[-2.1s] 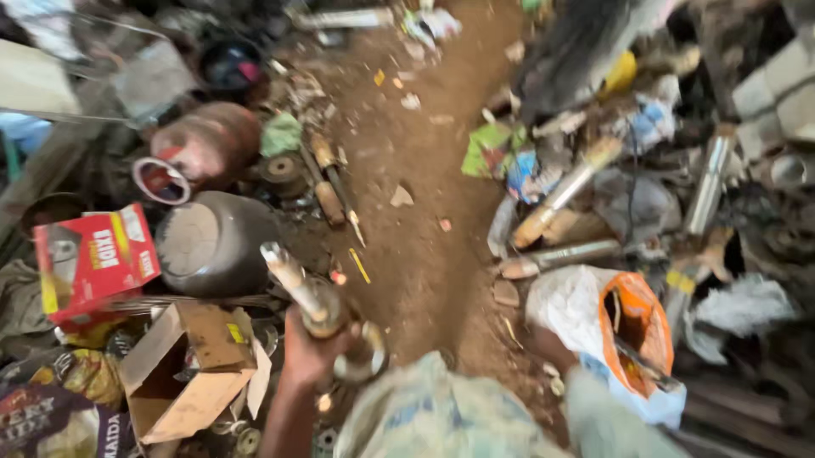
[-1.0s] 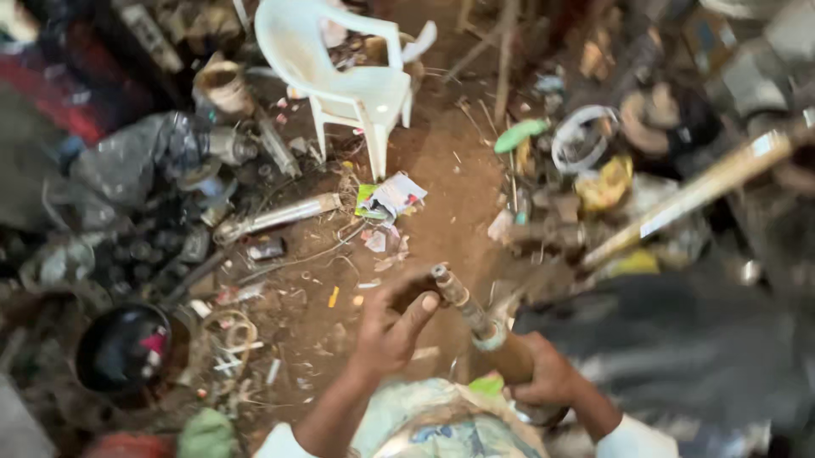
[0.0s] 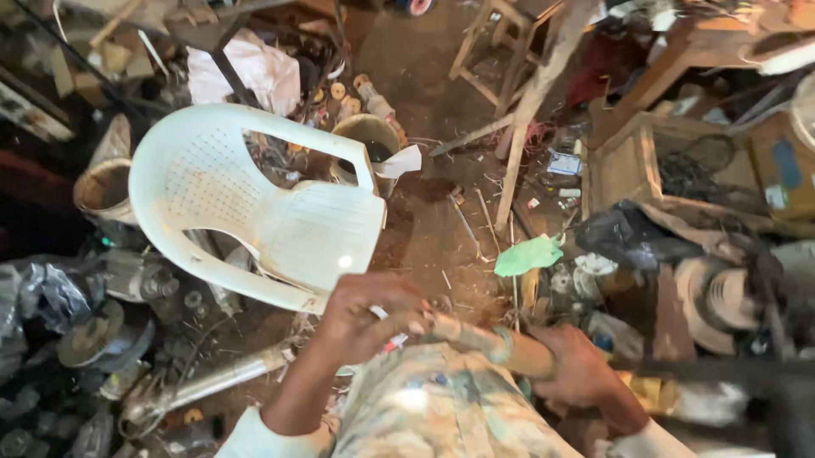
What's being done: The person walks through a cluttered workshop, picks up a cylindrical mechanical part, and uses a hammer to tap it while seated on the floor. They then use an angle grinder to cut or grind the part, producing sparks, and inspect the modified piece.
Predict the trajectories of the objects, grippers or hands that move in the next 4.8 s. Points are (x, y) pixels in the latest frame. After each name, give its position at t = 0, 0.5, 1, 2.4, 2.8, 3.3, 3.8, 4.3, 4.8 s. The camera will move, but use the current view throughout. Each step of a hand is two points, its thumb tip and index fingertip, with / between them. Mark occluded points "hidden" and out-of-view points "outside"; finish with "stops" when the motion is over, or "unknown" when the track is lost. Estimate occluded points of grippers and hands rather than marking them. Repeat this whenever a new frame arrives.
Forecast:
rusty rotor with steel shaft and round end housing: (525, 355) (502, 131) outside (397, 46) (415, 56) (406, 46) (416, 43) (419, 20) (412, 28)
cylindrical steel pump with red label and rusty flange: (373, 99) (373, 99) (373, 99) (373, 99) (373, 99) (373, 99) (399, 117) stops
left hand: (423, 325)/(426, 314) (325, 151)/(317, 159) (327, 144)/(322, 149) (394, 91)/(404, 99) (367, 116)/(379, 117) (361, 123)/(373, 121) (407, 116)/(402, 115) (412, 120)/(403, 113) (403, 114)/(394, 109)
right hand: (530, 384)/(520, 337) (502, 149)/(494, 129) (478, 1)/outside (407, 49)/(411, 48) (425, 49)/(428, 48) (415, 38)/(417, 41) (428, 40)/(429, 43) (426, 2)/(424, 19) (422, 13)/(410, 27)

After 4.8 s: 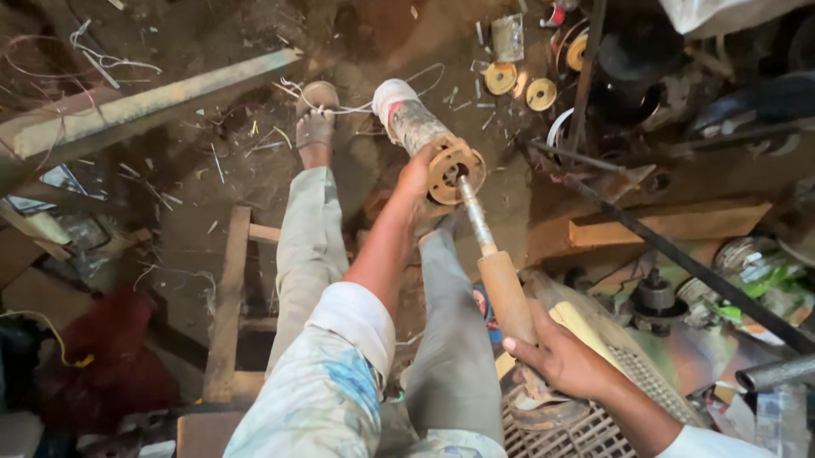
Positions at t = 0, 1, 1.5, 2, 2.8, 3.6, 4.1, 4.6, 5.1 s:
rusty rotor with steel shaft and round end housing: (508, 302) (552, 264) (547, 262) (555, 242) (544, 250) (544, 222) (526, 198) (534, 179) (518, 145)
cylindrical steel pump with red label and rusty flange: (422, 132) (430, 128) (432, 131) (431, 124) (428, 125) (421, 108) (411, 101) (416, 126) (409, 131)
left hand: (431, 139)/(454, 148) (464, 137)/(478, 152) (462, 150)/(480, 163) (433, 165)/(456, 186) (455, 170)/(466, 178) (472, 147)/(472, 156) (505, 184)/(483, 141) (499, 118)/(481, 122) (485, 130)/(451, 88)
right hand: (506, 341)/(512, 301) (579, 287)/(558, 275) (589, 273)/(555, 298) (601, 243)/(568, 273) (594, 253)/(546, 269) (609, 214)/(543, 211) (577, 186)/(518, 182) (590, 150)/(525, 194) (570, 137)/(533, 76)

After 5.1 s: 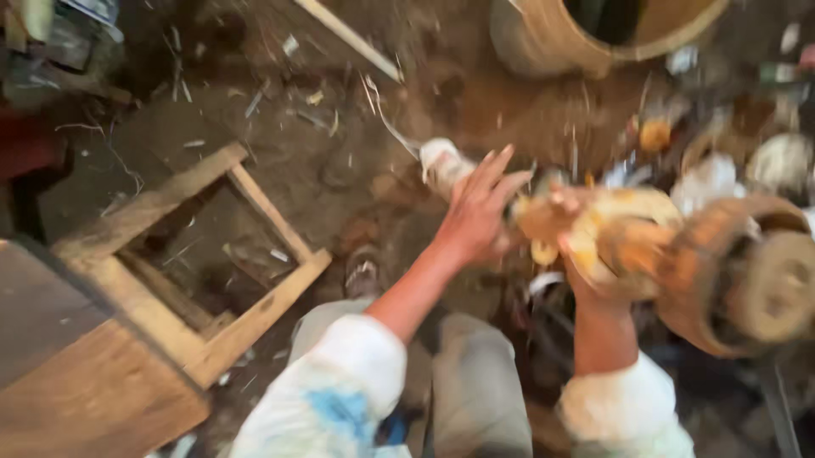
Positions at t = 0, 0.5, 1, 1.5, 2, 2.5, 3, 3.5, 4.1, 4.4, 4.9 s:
rusty rotor with steel shaft and round end housing: (570, 223) (591, 215) (554, 210) (575, 209) (611, 239) (557, 224) (535, 222) (541, 220) (531, 236) (543, 222) (538, 236)
cylindrical steel pump with red label and rusty flange: (465, 181) (462, 181) (467, 175) (466, 189) (479, 187) (472, 180) (467, 184) (463, 186) (460, 197) stops
left hand: (522, 219)/(526, 167) (503, 212)/(490, 152) (498, 206)/(484, 142) (515, 217)/(509, 161) (525, 215)/(521, 161) (496, 211)/(491, 155) (489, 210)/(482, 156) (494, 214)/(470, 156) (499, 223)/(480, 161) (502, 231)/(490, 170) (495, 222)/(480, 167)
right hand: (620, 234)/(612, 180) (618, 241)/(649, 187) (574, 214)/(596, 194) (617, 222)/(631, 167) (649, 276)/(678, 225) (576, 250)/(607, 211) (554, 237)/(585, 193) (558, 234)/(591, 188) (545, 248)/(564, 220) (564, 216)/(585, 183) (555, 240)/(582, 206)

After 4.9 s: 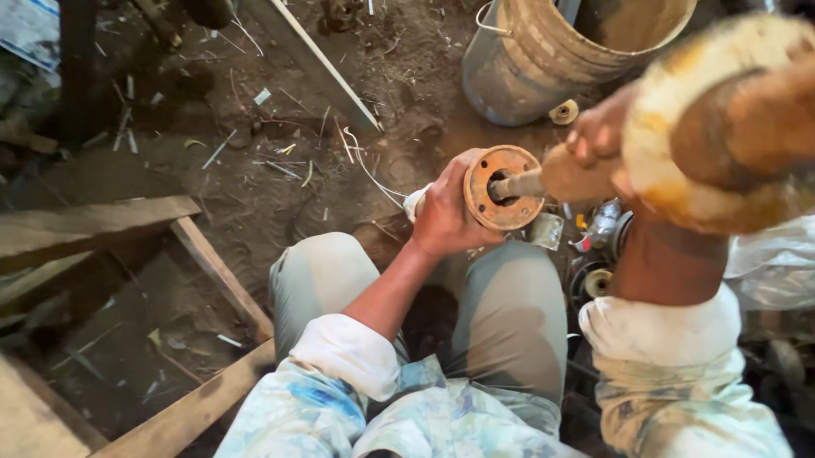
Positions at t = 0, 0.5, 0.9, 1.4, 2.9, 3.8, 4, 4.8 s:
rusty rotor with steel shaft and round end housing: (595, 168) (601, 160) (594, 158) (634, 216) (652, 218) (606, 183) (612, 201) (616, 195)
left hand: (507, 223)/(485, 149) (517, 236)/(498, 160) (513, 233)/(508, 163) (516, 238)/(510, 174) (503, 245)/(508, 178) (505, 235)/(506, 174) (506, 232)/(507, 172) (508, 219)/(504, 150)
right hand: (623, 161)/(648, 108) (640, 142)/(673, 97) (656, 95)/(689, 49) (687, 240)/(726, 186) (696, 228)/(743, 181) (646, 176)/(690, 101) (647, 221)/(683, 142) (658, 226)/(694, 164)

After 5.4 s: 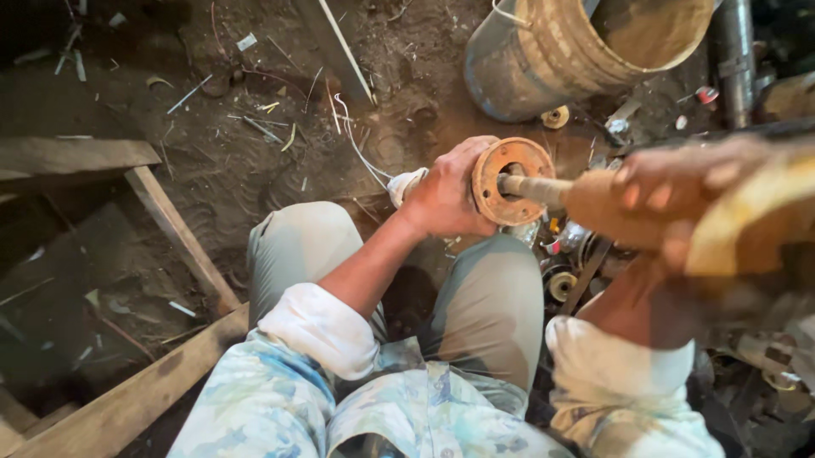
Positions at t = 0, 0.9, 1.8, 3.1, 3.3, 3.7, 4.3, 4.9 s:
rusty rotor with steel shaft and round end housing: (627, 209) (645, 175) (646, 171) (651, 204) (655, 223) (612, 248) (721, 285) (688, 290)
cylindrical steel pump with red label and rusty flange: (460, 186) (463, 184) (462, 200) (469, 189) (466, 190) (474, 182) (477, 191) (444, 202)
left hand: (502, 218)/(509, 142) (505, 220)/(509, 141) (504, 230)/(517, 161) (517, 227)/(529, 146) (514, 224)/(522, 143) (517, 217)/(529, 135) (486, 223)/(502, 157) (439, 241)/(462, 166)
right hand: (660, 217)/(708, 151) (711, 171)/(745, 117) (716, 168)/(727, 118) (671, 166)/(758, 103) (673, 252)/(716, 156) (666, 305)/(707, 255) (796, 339)/(783, 303) (729, 315)/(715, 296)

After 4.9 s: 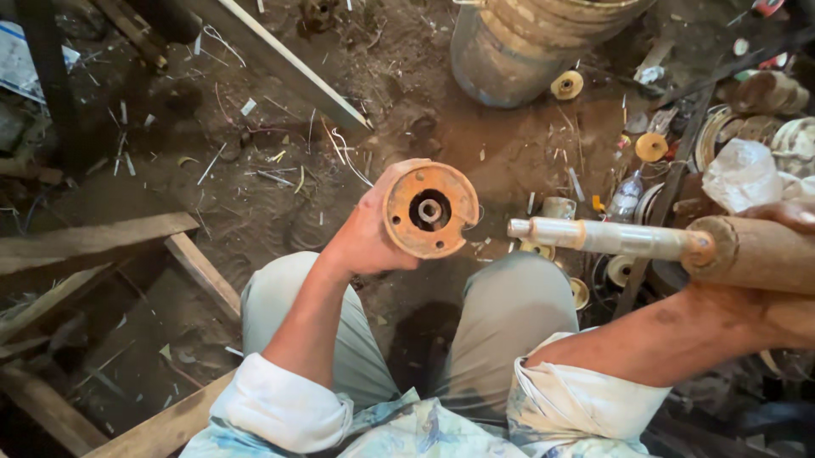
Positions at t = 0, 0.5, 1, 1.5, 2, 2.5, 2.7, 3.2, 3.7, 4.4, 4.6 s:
rusty rotor with steel shaft and round end housing: (762, 253) (746, 261) (750, 220) (743, 211) (731, 209) (719, 205) (726, 203) (710, 200) (682, 210) (494, 380) hidden
cylindrical steel pump with red label and rusty flange: (429, 211) (438, 238) (445, 220) (446, 219) (440, 216) (408, 185) (375, 188) (323, 180) (308, 190) stops
left hand: (423, 254)/(428, 170) (429, 278)/(441, 191) (432, 260)/(449, 184) (434, 259)/(450, 184) (432, 254)/(446, 181) (402, 225)/(387, 130) (323, 219)/(317, 132) (202, 155)/(209, 121) (275, 94)/(272, 82) (654, 408)/(599, 407) unknown
right hand: outside/(804, 254) outside/(797, 256) outside/(811, 209) outside/(798, 203) outside/(789, 198) outside/(780, 198) (800, 202)/(765, 199) (781, 196)/(746, 193) (799, 185)/(762, 180) (484, 373)/(435, 379) unknown

